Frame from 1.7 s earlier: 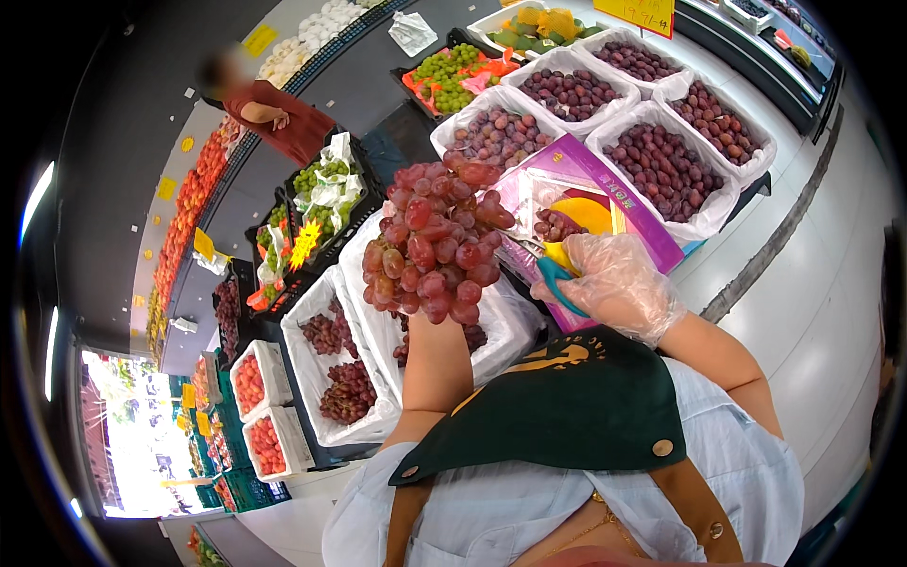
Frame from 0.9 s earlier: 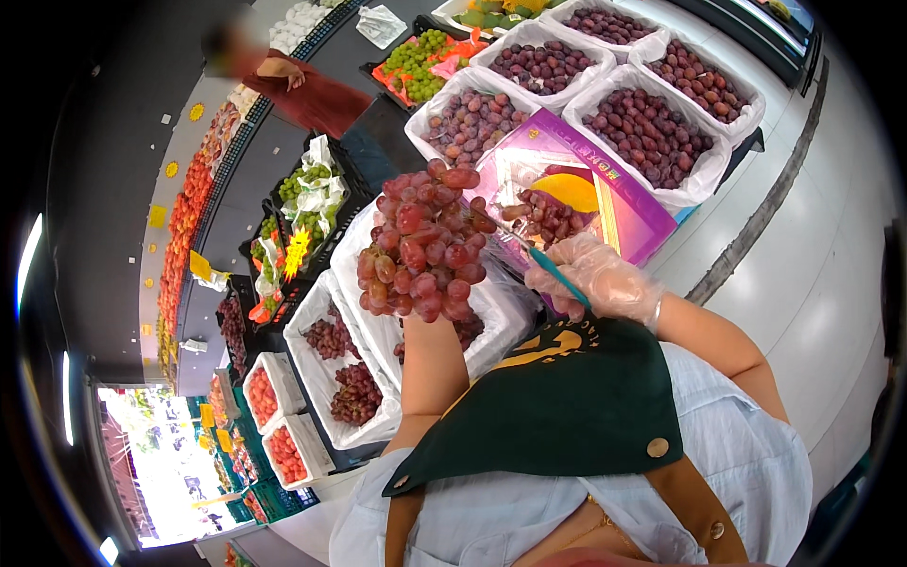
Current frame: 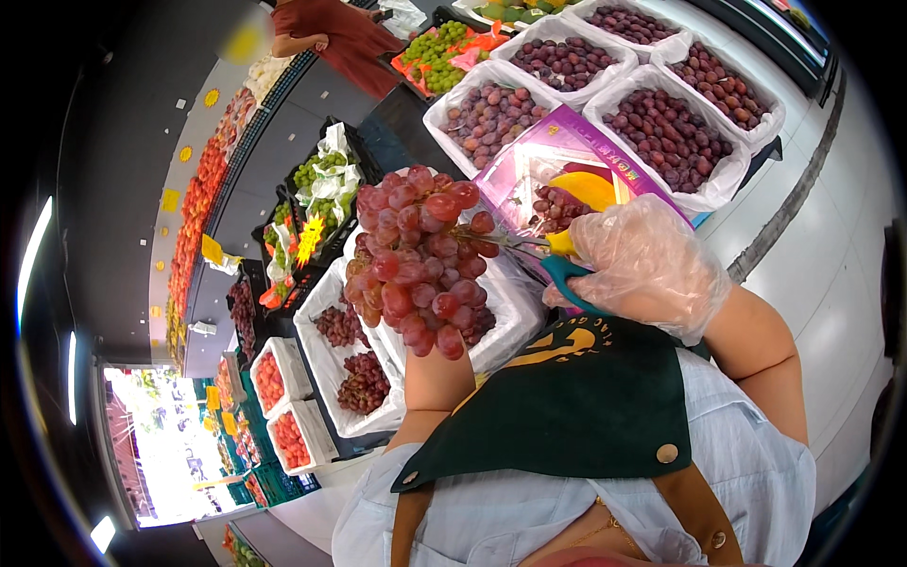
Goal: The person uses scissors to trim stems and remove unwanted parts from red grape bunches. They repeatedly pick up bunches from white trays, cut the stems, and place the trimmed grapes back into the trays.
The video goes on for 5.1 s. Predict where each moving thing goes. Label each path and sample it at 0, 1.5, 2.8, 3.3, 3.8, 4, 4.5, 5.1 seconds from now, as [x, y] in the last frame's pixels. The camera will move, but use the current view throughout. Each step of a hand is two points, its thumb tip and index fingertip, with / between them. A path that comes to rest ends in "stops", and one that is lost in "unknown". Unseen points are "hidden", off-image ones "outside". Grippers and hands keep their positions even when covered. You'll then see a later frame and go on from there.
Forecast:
large red grape bunch: [419, 261] [419, 258] [413, 252] [420, 276] [424, 277] [421, 280] [420, 283] [440, 270]
yellow and teal scissors: [551, 251] [559, 256] [575, 251] [562, 230] [550, 240] stops
left hand: [376, 272]/[426, 227] [381, 258]/[433, 219] [379, 246]/[428, 210] [386, 269]/[433, 235] [389, 274]/[432, 236] [387, 277]/[429, 241] [387, 269]/[428, 238] [397, 223]/[429, 197]
right hand: [564, 298]/[604, 256] [559, 306]/[603, 269] [573, 292]/[607, 273] [566, 280]/[610, 234] [559, 292]/[604, 239] [553, 294]/[606, 242] [558, 293]/[580, 251] [552, 282]/[580, 247]

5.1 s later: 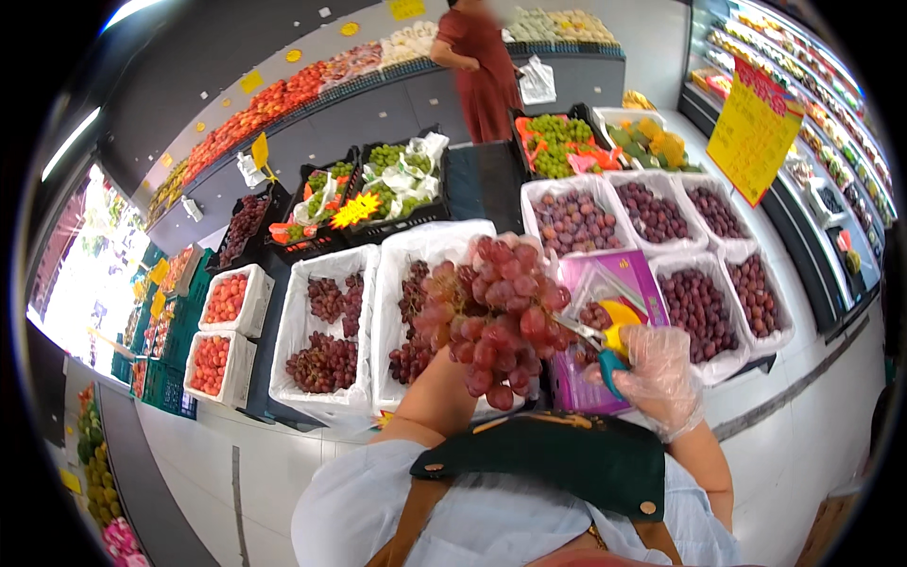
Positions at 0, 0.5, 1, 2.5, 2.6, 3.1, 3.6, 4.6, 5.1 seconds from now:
large red grape bunch: [495, 315] [493, 314] [499, 311] [526, 314] [525, 314] [529, 313] [531, 316] [529, 316] [517, 307]
yellow and teal scissors: [604, 343] [596, 336] [600, 342] [610, 346] [608, 345] [611, 352] [613, 355] [614, 360] [620, 362]
left hand: [486, 255]/[526, 254] [483, 261]/[519, 262] [477, 244]/[512, 242] [514, 260]/[539, 263] [515, 262]/[539, 265] [516, 260]/[541, 263] [519, 262]/[547, 264] [518, 261]/[546, 259] [498, 249]/[527, 250]
right hand: [593, 372]/[626, 358] [579, 367]/[615, 358] [584, 365]/[615, 358] [595, 365]/[603, 364] [594, 364]/[603, 362] [594, 364]/[601, 369] [595, 368]/[601, 374] [597, 373]/[605, 378] [605, 378]/[612, 376]

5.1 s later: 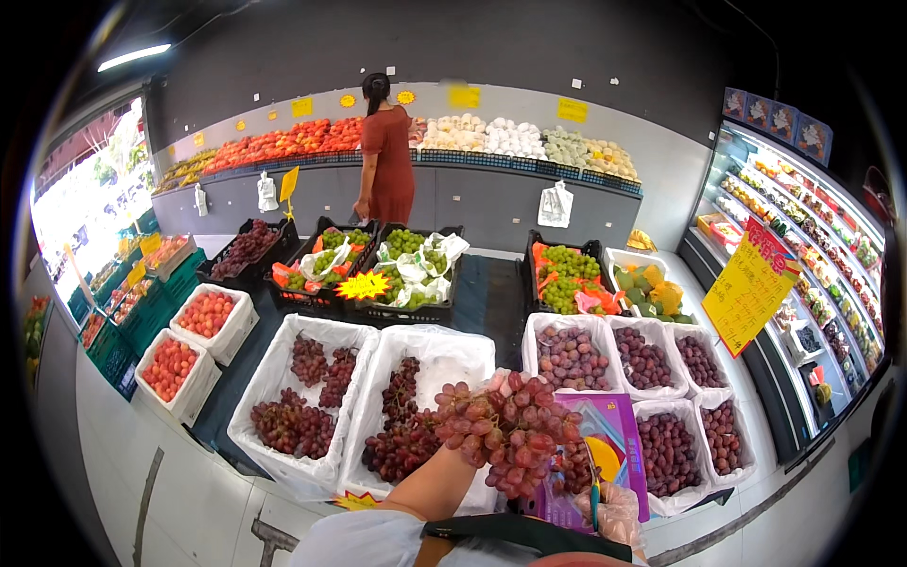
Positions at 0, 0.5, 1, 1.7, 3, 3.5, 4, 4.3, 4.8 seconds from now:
large red grape bunch: [510, 430] [479, 378] [491, 369] [509, 363] [552, 371] [558, 373] [568, 380] [563, 376] [559, 375]
yellow and teal scissors: [594, 490] [604, 493] [608, 495] [608, 493] [571, 462] [575, 461] [574, 460] [567, 465] [564, 463]
left hand: [506, 373]/[532, 380] [475, 341]/[504, 345] [469, 328]/[501, 330] [469, 321]/[502, 322] [518, 334]/[549, 336] [527, 335]/[554, 347] [535, 344]/[552, 366] [526, 339]/[559, 355] [530, 335]/[576, 342]
right hand: [577, 503]/[583, 502] [583, 505]/[591, 508] [587, 509]/[593, 505] [587, 509]/[596, 507] [564, 474]/[561, 488] [584, 466]/[558, 493] [580, 468]/[554, 488] [575, 473]/[548, 495] [571, 474]/[542, 493]

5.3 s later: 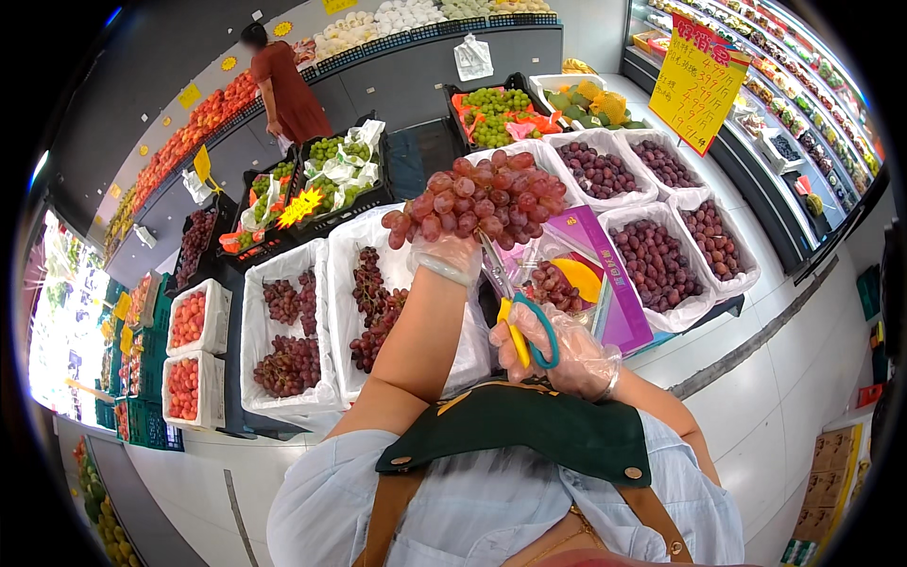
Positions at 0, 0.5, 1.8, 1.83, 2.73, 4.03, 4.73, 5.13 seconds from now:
large red grape bunch: [478, 200] [479, 202] [485, 198] [486, 198] [487, 201] [504, 203] [534, 201] [533, 198]
yellow and teal scissors: [510, 301] [510, 295] [515, 297] [515, 297] [515, 289] [543, 289] [571, 289] [562, 288]
left hand: [421, 173]/[474, 148] [421, 173]/[468, 163] [438, 174]/[485, 162] [439, 173]/[486, 161] [443, 174]/[493, 159] [457, 172]/[508, 156] [490, 165]/[542, 154] [486, 165]/[538, 155]
right hand: [519, 305]/[501, 342] [517, 304]/[500, 335] [526, 304]/[502, 333] [524, 308]/[503, 335] [530, 290]/[500, 326] [546, 299]/[539, 329] [574, 297]/[563, 332] [574, 284]/[547, 323]

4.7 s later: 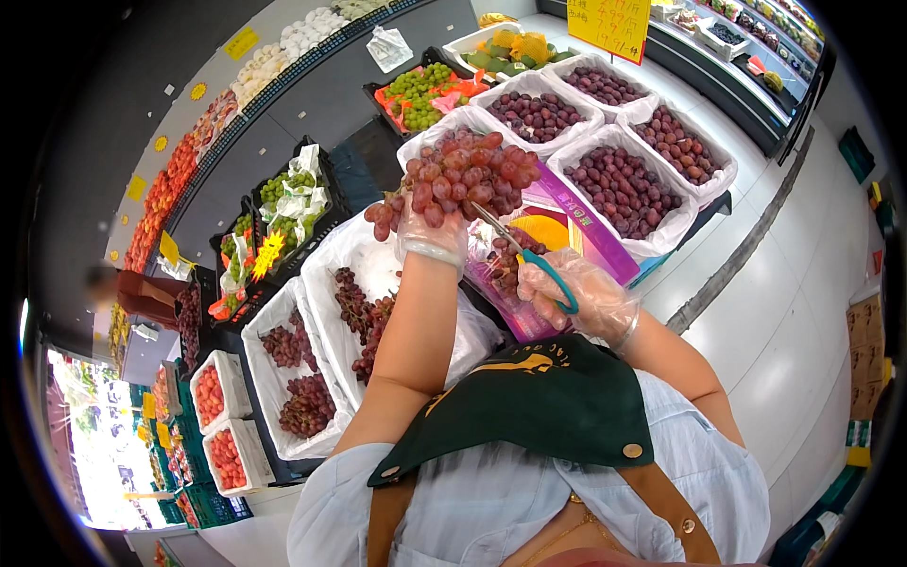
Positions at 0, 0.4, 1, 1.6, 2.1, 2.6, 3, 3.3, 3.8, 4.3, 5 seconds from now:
large red grape bunch: [459, 176] [456, 173] [449, 177] [436, 182] [431, 197] [436, 194] [424, 200] [412, 203] [405, 218] [400, 227] [421, 253]
yellow and teal scissors: [523, 254] [511, 256] [504, 260] [528, 272] [481, 231] [487, 237] [532, 233] [559, 226] [568, 233] stops
left hand: [403, 157]/[448, 126] [399, 158]/[443, 129] [404, 161]/[443, 134] [390, 164]/[442, 130] [371, 197]/[439, 147] [383, 183]/[455, 156] [387, 172]/[436, 166] [369, 180]/[413, 174] [346, 191]/[384, 191] [330, 213]/[365, 222] [351, 205]/[380, 229]
right hand: [526, 263]/[531, 299] [519, 251]/[511, 296] [508, 275]/[499, 284] [520, 293]/[536, 314] [488, 262]/[527, 240] [488, 267]/[526, 244] [529, 261]/[561, 244] [541, 256]/[560, 239] [544, 259]/[561, 252] [551, 260]/[565, 245] [554, 265]/[567, 250]

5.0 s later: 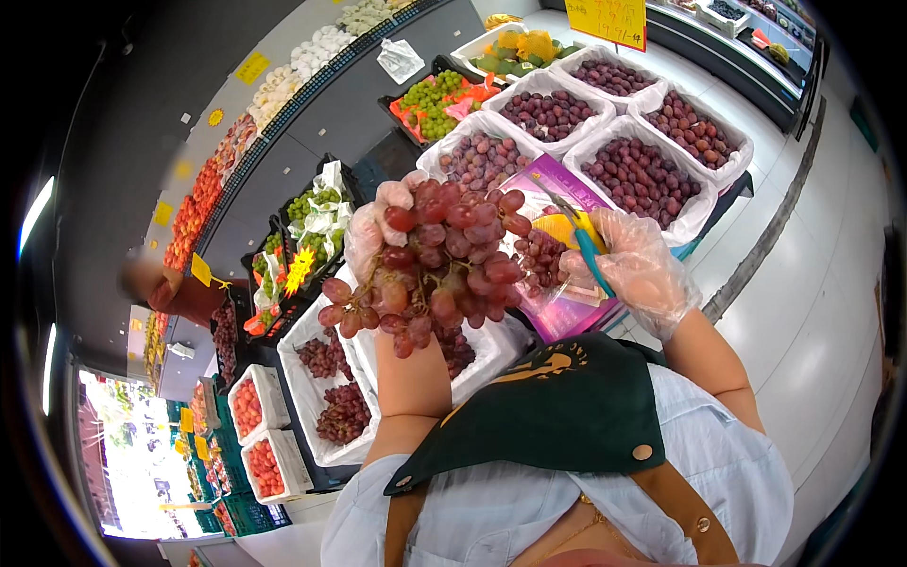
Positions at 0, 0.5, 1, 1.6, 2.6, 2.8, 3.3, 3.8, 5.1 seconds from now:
large red grape bunch: [437, 261] [459, 219] [507, 204] [535, 201] [441, 208] [438, 207] [391, 222] [374, 266] [408, 284]
yellow and teal scissors: [582, 231] [598, 219] [568, 169] hidden [577, 203] [581, 207] [604, 207] [596, 229] [564, 241]
left hand: [367, 221]/[396, 241] [413, 163]/[421, 173] [472, 138]/[462, 145] [518, 130]/[514, 139] [406, 206]/[453, 181] [399, 221]/[430, 192] [347, 203]/[393, 179] [344, 242]/[357, 243] [445, 267]/[449, 266]
right hand: [570, 264]/[583, 247] [576, 241]/[578, 235] [561, 164]/[516, 177] [517, 247]/[499, 208] [586, 182]/[537, 220] [596, 184]/[539, 220] [625, 188]/[583, 219] [613, 211]/[578, 237] [576, 227]/[553, 256]

